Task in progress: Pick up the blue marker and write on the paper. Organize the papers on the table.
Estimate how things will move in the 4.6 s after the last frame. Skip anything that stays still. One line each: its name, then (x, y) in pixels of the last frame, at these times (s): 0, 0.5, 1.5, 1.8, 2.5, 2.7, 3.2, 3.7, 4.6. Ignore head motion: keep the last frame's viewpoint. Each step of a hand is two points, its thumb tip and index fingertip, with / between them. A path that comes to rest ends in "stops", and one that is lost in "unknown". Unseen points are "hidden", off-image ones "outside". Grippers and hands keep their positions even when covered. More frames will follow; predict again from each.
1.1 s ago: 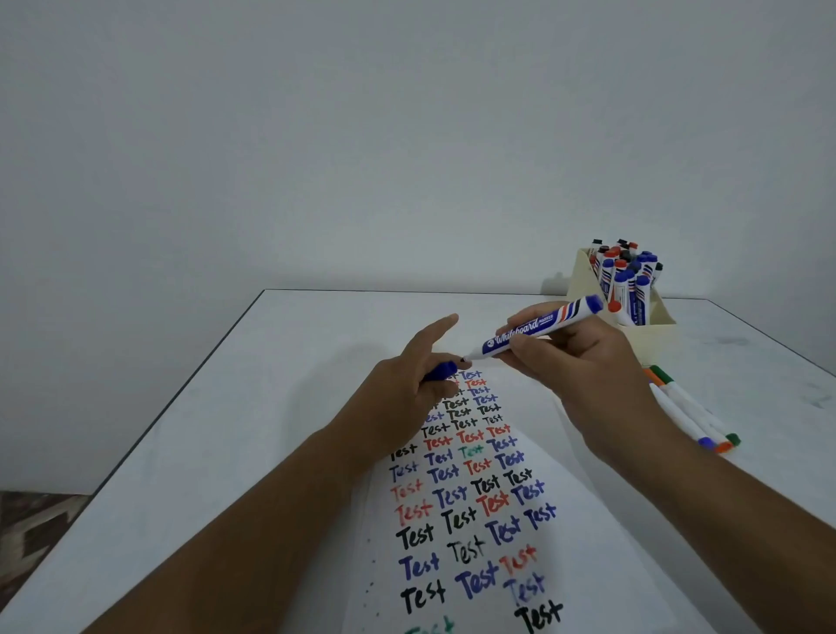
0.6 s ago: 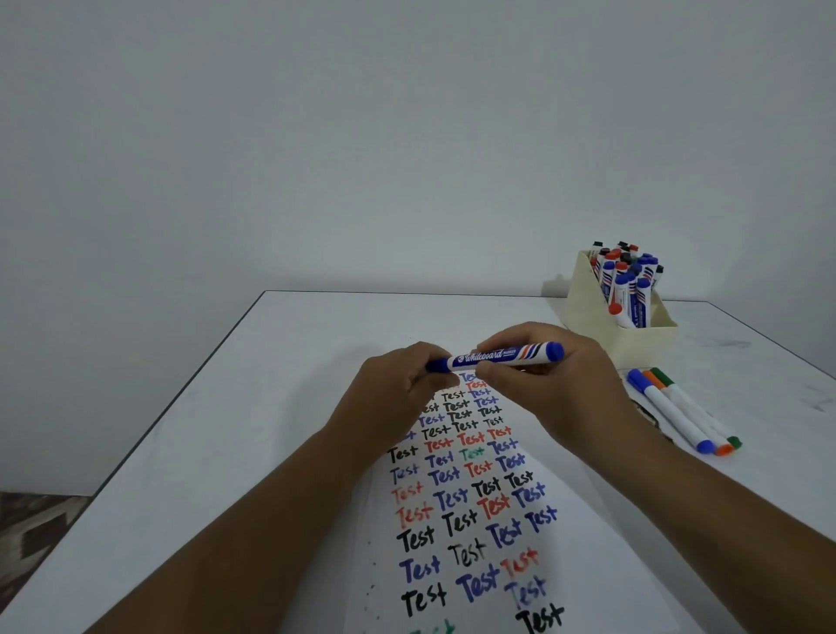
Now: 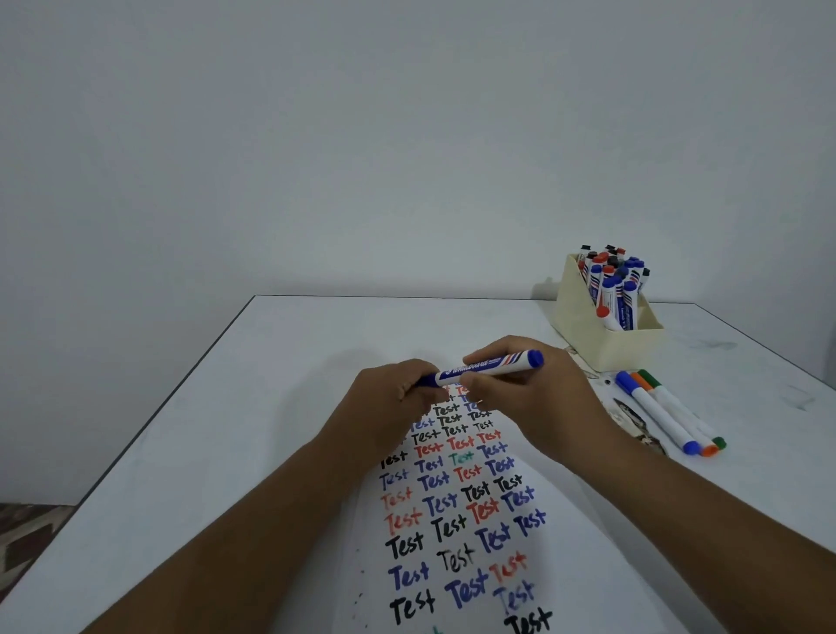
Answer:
blue whiteboard marker: (486, 367) (619, 286) hidden hidden hidden hidden hidden hidden hidden
blue marker cap: (427, 380) (585, 331) hidden hidden hidden hidden hidden hidden hidden
bunch of blue, orange and green markers: (670, 412) (670, 412) (670, 412) (672, 407) (564, 382) (548, 357) (541, 334) (550, 341) (550, 341)
stack of papers with colorful Test writing: (466, 505) (466, 505) (466, 505) (466, 505) (466, 505) (466, 505) (466, 505) (470, 474) (476, 509)
left hand: (441, 385)/(443, 386) (465, 421)/(437, 355) (460, 424)/(432, 361) (460, 423)/(432, 363) (462, 424)/(433, 365) (460, 426)/(434, 366) (459, 422)/(432, 362) (455, 388)/(414, 346) outside/(370, 510)
right hand: (463, 380)/(466, 366) (613, 280)/(642, 233) (642, 303)/(674, 251) (640, 386)/(641, 367) (550, 384)/(545, 370) (538, 355)/(539, 357) (531, 336)/(538, 343) (554, 429)/(550, 385) outside/(570, 525)

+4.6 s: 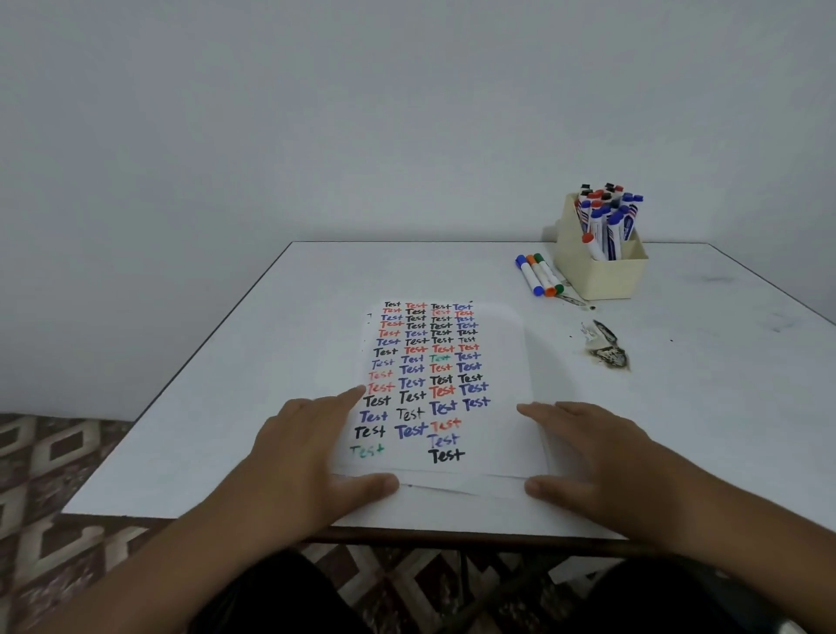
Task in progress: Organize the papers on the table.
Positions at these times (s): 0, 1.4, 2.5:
stack of papers with colorful Test writing: (441, 379) (437, 367) (440, 278)
left hand: (395, 477)/(365, 377) (391, 457)/(375, 396) (410, 319)/(394, 304)
right hand: (523, 477)/(513, 393) (520, 454)/(501, 412) (489, 320)/(484, 307)

